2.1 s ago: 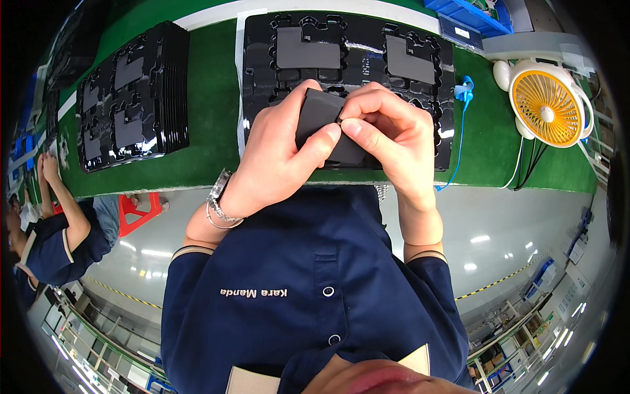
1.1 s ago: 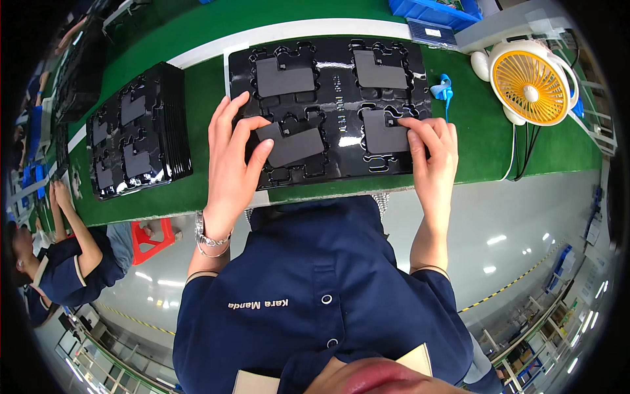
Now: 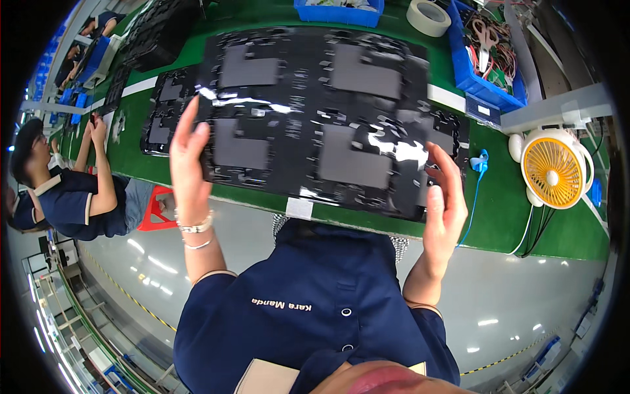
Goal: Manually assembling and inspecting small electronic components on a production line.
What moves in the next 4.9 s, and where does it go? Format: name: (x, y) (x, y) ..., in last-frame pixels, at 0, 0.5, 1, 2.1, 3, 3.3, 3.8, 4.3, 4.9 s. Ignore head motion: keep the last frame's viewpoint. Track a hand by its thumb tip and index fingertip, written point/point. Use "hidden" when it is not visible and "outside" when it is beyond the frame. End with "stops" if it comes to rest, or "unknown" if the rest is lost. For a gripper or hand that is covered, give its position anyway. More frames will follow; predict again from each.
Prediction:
black plastic tray: (315, 118) (198, 109) (201, 101) stops
dark gray L-shaped plate: (352, 163) (203, 131) stops
dark gray L-shaped plate: (238, 150) (155, 138) (161, 131) stops
dark gray L-shaped plate: hidden (358, 115) (359, 118) (351, 157) (358, 161) (358, 159) (358, 160) (360, 163) (357, 149)
left hand: (205, 126)/(198, 98) (141, 126)/(141, 117) (142, 121)/(136, 112) (358, 164)/(349, 147) (365, 167)/(356, 151) (367, 163)/(356, 151) (366, 160)/(355, 151) (368, 162)/(356, 154) (351, 128)/(348, 124)
right hand: (431, 183)/(438, 151) (390, 154)/(390, 129) (380, 138)/(388, 118) (369, 159)/(373, 156) (375, 161)/(378, 161) (374, 160)/(377, 159) (375, 160)/(377, 158) (373, 159)/(370, 155) (427, 151)/(433, 136)

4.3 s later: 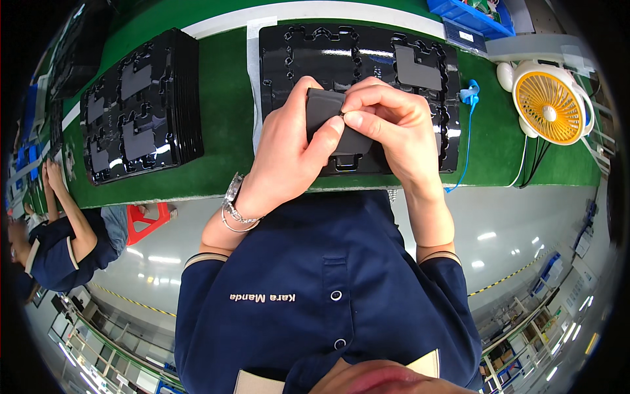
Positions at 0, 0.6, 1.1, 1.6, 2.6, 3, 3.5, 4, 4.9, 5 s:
dark gray L-shaped plate: (331, 124) (323, 105) (325, 60) (319, 56) (319, 56) (319, 56) (319, 56) (321, 57) (319, 64) (319, 64)
dark gray L-shaped plate: (415, 72) (415, 71) (422, 75) (346, 113) (341, 116) (343, 119) (347, 120) (427, 72) (416, 72) (416, 72)
dark gray L-shaped plate: (327, 141) (327, 141) (327, 141) (327, 141) (327, 141) (327, 141) (327, 141) (327, 141) (325, 134) (317, 129)
left hand: (341, 120)/(324, 111) (309, 81)/(305, 75) (318, 55)/(311, 32) (357, 111)/(339, 104) (351, 117)/(334, 105) (349, 115)/(334, 107) (349, 112)/(333, 104) (315, 70)/(301, 31) (310, 116)/(306, 85) (323, 129)/(318, 108)
right hand: (348, 116)/(342, 111) (410, 90)/(416, 72) (433, 87)/(440, 78) (369, 111)/(369, 102) (362, 114)/(363, 108) (356, 110)/(353, 108) (359, 112)/(352, 102) (445, 78)/(445, 64) (348, 140)/(357, 126) (346, 136)/(355, 123)

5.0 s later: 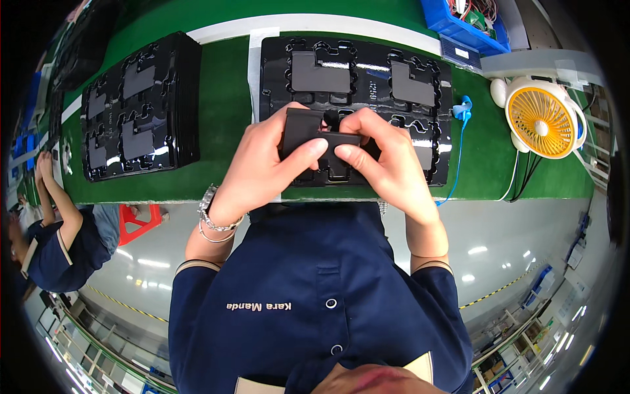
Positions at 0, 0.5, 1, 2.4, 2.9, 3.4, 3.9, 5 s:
dark gray L-shaped plate: (313, 140) (313, 138) (318, 140) (330, 146) (320, 143) hidden hidden hidden
dark gray L-shaped plate: (422, 157) (422, 157) (422, 157) hidden (416, 154) (338, 138) (339, 141) (333, 146)
left hand: (318, 140)/(315, 120) (323, 142)/(311, 128) (329, 145)/(315, 123) (326, 135)/(320, 130) (308, 131)/(310, 107) (349, 145)/(336, 124) (346, 154)/(327, 126) (344, 147)/(331, 135)
right hand: (340, 148)/(349, 136) (335, 137)/(340, 132) (342, 136)/(347, 135) (365, 131)/(360, 119) (425, 163)/(435, 150) (356, 139)/(362, 128) (359, 135)/(362, 134) (351, 144)/(353, 142)

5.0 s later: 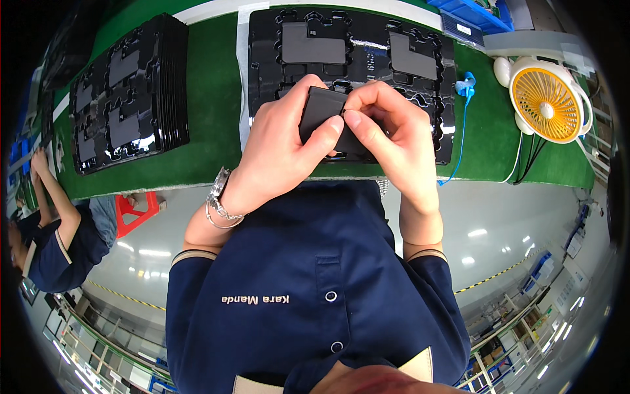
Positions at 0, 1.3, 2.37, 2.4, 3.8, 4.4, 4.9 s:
black plastic tray: (352, 84) (352, 84) (362, 79) (361, 78) (303, 54) (124, 102) (126, 96)
dark gray L-shaped plate: (310, 48) (310, 48) (316, 44) (316, 46) (215, 6) (87, 102) (89, 92)
dark gray L-shaped plate: (411, 60) (411, 60) (415, 57) (413, 59) (383, 5) (141, 60) (139, 62)
dark gray L-shaped plate: hidden (306, 115) (306, 112) (307, 111) (224, 119) (95, 154) (92, 146)
dark gray L-shaped plate: (327, 118) (409, 121) (400, 118) (400, 118) (381, 109) (151, 118) (143, 123)
left hand: (340, 120)/(326, 108) (282, 114)/(273, 84) (275, 86)/(276, 81) (275, 87)/(277, 81) (161, 118)/(153, 79) (75, 158)/(75, 147) (73, 148)/(70, 146)
right hand: (347, 117)/(350, 115) (439, 122)/(437, 110) (424, 129)/(453, 115) (425, 129)/(453, 115) (462, 141)/(463, 109) (374, 99)/(374, 68) (344, 74)/(347, 43)

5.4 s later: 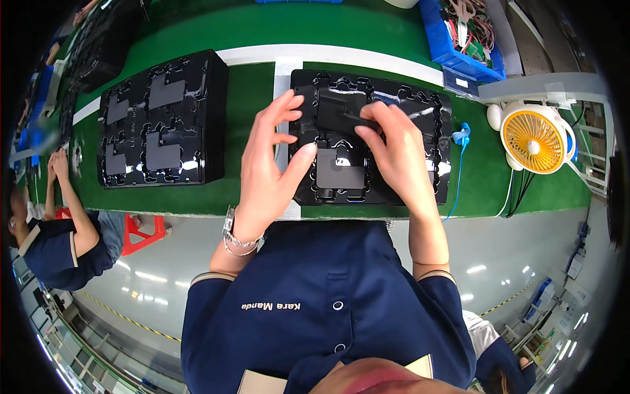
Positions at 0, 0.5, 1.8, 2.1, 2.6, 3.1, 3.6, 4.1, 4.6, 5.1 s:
dark gray L-shaped plate: (338, 116) (331, 151) (333, 162) (332, 160) (335, 160) (352, 109) (341, 109) stops
dark gray L-shaped plate: (339, 174) (339, 174) (339, 174) (339, 174) (339, 174) (339, 174) (337, 172) (333, 161) stops
left hand: (311, 143)/(296, 100) (342, 148)/(330, 139) (343, 163)/(329, 149) (339, 155)/(326, 146) (339, 153)/(328, 146) (325, 179)/(317, 140) (331, 177)/(322, 158) (342, 162)/(331, 152) stops
right hand: (361, 131)/(367, 119) (350, 150)/(351, 143) (349, 159)/(352, 155) (345, 152)/(348, 152) (348, 148)/(343, 148) (371, 111)/(375, 104) (359, 177)/(362, 167) (350, 161)/(351, 154) stops

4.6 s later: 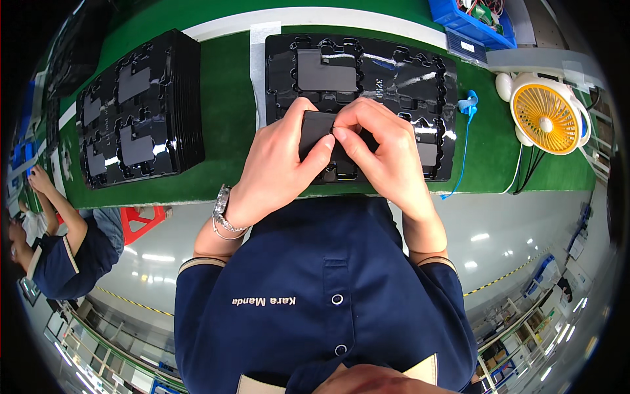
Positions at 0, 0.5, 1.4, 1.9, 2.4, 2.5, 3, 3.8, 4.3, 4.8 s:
dark gray L-shaped plate: (426, 154) (426, 154) (424, 149) (424, 147) (333, 140) (334, 140) (335, 138) (332, 140) (326, 144) (329, 145)
left hand: (331, 140)/(314, 126) (331, 138)/(315, 124) (321, 136)/(309, 128) (319, 132)/(321, 103) (344, 143)/(332, 118) (344, 145)/(329, 114) (346, 146)/(330, 118) (343, 139)/(331, 129) (336, 144)/(323, 133) (338, 144)/(325, 132)
right hand: (340, 133)/(345, 129) (339, 132)/(343, 127) (381, 132)/(379, 117) (430, 164)/(440, 152) (356, 138)/(356, 127) (354, 136)/(354, 129) (355, 134)/(358, 131) (350, 135)/(349, 134) (344, 139)/(340, 136) (343, 139)/(339, 135)

